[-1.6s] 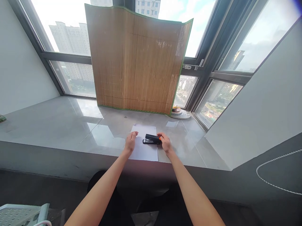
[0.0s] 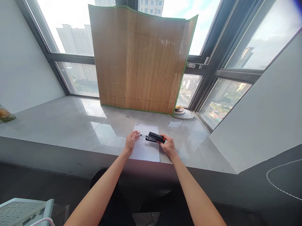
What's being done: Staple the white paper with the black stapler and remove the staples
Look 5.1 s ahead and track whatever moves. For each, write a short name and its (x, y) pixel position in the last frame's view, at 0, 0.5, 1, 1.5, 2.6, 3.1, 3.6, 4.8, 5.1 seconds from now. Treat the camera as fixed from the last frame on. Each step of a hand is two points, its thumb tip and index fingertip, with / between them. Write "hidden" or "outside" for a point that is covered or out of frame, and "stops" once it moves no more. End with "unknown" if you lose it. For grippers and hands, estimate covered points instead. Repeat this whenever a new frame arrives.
black stapler: (155, 138) (148, 140) (149, 140) (148, 141) (152, 137) (153, 136) (154, 137) stops
small strip of staples: hidden hidden hidden hidden hidden (148, 142) (165, 134) (171, 123) (171, 123)
left hand: (136, 132)/(139, 131) (140, 138)/(142, 138) (140, 136)/(142, 135) (140, 134)/(141, 134) (148, 142)/(144, 142) (149, 145)/(143, 146) (148, 139)/(144, 143) stops
right hand: (158, 141)/(157, 137) (155, 144)/(149, 142) (154, 147)/(148, 143) (154, 148)/(146, 145) (153, 140)/(153, 134) (150, 145)/(147, 146) (168, 135)/(165, 136) (185, 140)/(186, 136) (185, 140)/(185, 136)

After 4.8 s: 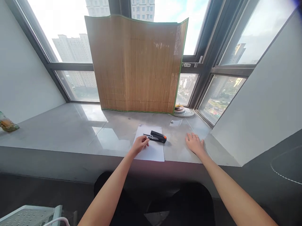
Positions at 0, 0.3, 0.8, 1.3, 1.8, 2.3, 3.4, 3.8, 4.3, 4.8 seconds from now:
small strip of staples: (129, 118) (129, 118) (129, 118) (129, 118) (129, 118) (132, 120) (133, 131) (136, 133) (144, 136) (144, 137)
left hand: (150, 141)/(147, 145) (149, 141)/(147, 145) (132, 130)/(133, 134) (138, 144)/(139, 138) (133, 133)/(134, 133) (131, 123)/(132, 123) (134, 131)/(136, 129) (138, 134)/(138, 133) (147, 138)/(147, 137) (146, 138)/(146, 137)
right hand: (188, 139)/(188, 135) (187, 138)/(187, 135) (187, 139)/(187, 135) (187, 138)/(187, 136) (187, 139)/(187, 136) (188, 139)/(188, 136) (188, 139)/(188, 136) (184, 138)/(182, 136) (159, 141)/(157, 136) (159, 142)/(157, 135)

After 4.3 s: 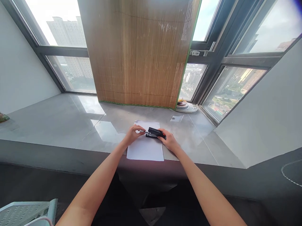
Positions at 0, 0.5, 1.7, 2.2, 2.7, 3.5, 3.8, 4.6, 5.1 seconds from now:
black stapler: (155, 134) (155, 134) (155, 133) (160, 134) (181, 135) (182, 136) (182, 136) (139, 131) (130, 132)
white paper: (146, 141) (146, 141) (146, 141) (152, 143) (173, 142) (173, 142) (173, 143) (131, 140) (119, 140)
left hand: (145, 133)/(146, 132) (145, 133)/(145, 132) (150, 140)/(149, 131) (117, 128)/(114, 124) (117, 128)/(114, 125) (117, 127)/(114, 124) (117, 128)/(114, 125) (100, 129)/(95, 125) (99, 128)/(96, 125)
right hand: (158, 137)/(156, 131) (158, 137)/(157, 131) (159, 136)/(156, 130) (164, 138)/(161, 131) (185, 138)/(183, 131) (188, 125)/(186, 123) (171, 126)/(170, 119) (132, 123)/(134, 116) (126, 124)/(126, 119)

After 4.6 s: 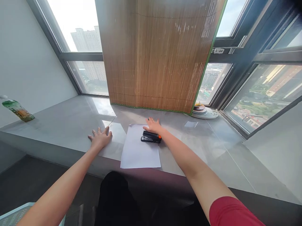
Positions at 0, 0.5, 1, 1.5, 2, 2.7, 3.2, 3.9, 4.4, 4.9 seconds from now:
black stapler: (151, 137) (141, 138) (161, 141) (173, 142) (173, 141) (173, 141) (172, 141) (171, 144) stops
white paper: (142, 146) (129, 145) (148, 148) (162, 149) stops
left hand: (111, 132)/(107, 127) (111, 131)/(107, 127) (111, 131)/(107, 128) (110, 131)/(106, 127) (111, 131)/(107, 127) (154, 148)/(155, 142) (152, 147)/(154, 142) (153, 149)/(154, 140) (153, 148)/(154, 140) (153, 148)/(153, 136)
right hand: (143, 127)/(146, 119) (137, 128)/(137, 122) (156, 133)/(150, 131) (165, 134)/(159, 133) (182, 124)/(177, 126) (180, 145)/(176, 138) (178, 145)/(176, 138) (177, 147)/(173, 140) (183, 143)/(174, 142) (181, 144)/(175, 142)

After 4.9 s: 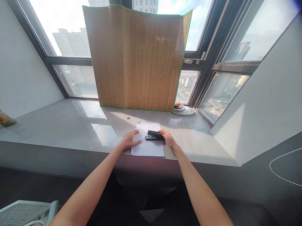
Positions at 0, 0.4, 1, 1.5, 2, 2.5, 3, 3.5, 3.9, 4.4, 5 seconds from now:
left hand: (140, 141)/(140, 131) (140, 141)/(140, 131) (140, 141)/(140, 131) (141, 141)/(140, 132) (140, 142)/(140, 133) (140, 139)/(140, 132) (138, 129)/(143, 127) (138, 128)/(142, 127) (142, 130)/(145, 128) (128, 131)/(128, 129) (133, 127)/(130, 128)
right hand: (162, 135)/(157, 134) (162, 135)/(157, 134) (162, 134)/(157, 135) (163, 133)/(158, 132) (158, 139)/(156, 134) (159, 137)/(159, 134) (161, 136)/(160, 135) (158, 140)/(153, 139) (158, 141)/(152, 141) (157, 136)/(160, 136) (155, 139)/(156, 133)

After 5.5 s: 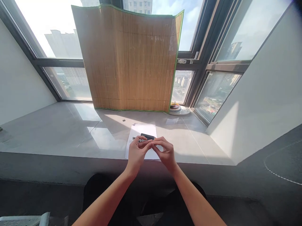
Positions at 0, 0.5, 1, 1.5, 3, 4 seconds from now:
small strip of staples: (124, 120) (124, 120) (124, 120) (124, 120) hidden (134, 137)
small strip of staples: (152, 143) (172, 122) (169, 120) stops
left hand: (153, 144)/(147, 140) (115, 137)/(111, 133) (115, 136)/(111, 133) (116, 134)/(113, 133) (126, 133)/(130, 132) (135, 139)/(137, 138)
right hand: (152, 145)/(151, 145) (173, 122)/(172, 124) (171, 122)/(170, 121) (169, 132)/(171, 128) (169, 132)/(171, 128) (152, 142)/(151, 139)

